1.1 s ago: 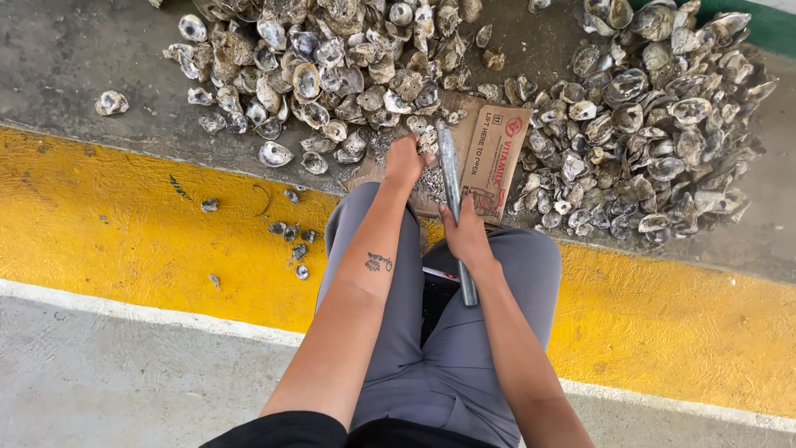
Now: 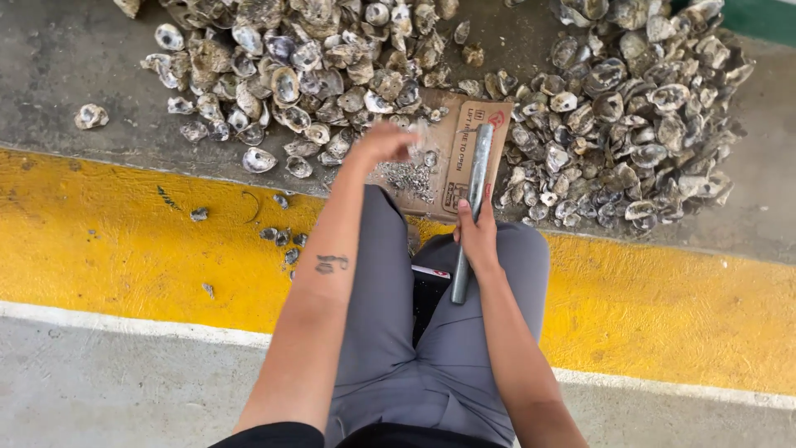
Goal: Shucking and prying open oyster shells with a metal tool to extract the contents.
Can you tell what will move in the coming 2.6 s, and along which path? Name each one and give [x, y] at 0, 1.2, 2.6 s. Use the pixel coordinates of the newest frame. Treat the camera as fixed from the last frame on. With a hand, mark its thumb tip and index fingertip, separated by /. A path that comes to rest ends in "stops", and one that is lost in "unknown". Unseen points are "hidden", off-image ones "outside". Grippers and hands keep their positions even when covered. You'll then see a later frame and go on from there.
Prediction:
gray metal pipe: [471, 213] [590, 155] [465, 215]
thin metal nail: hidden [422, 173] [453, 139]
left hand: [421, 138]/[410, 146] [437, 172]/[436, 160] [404, 152]/[395, 128]
right hand: [462, 202]/[481, 183] [570, 161]/[584, 153] [452, 205]/[458, 208]

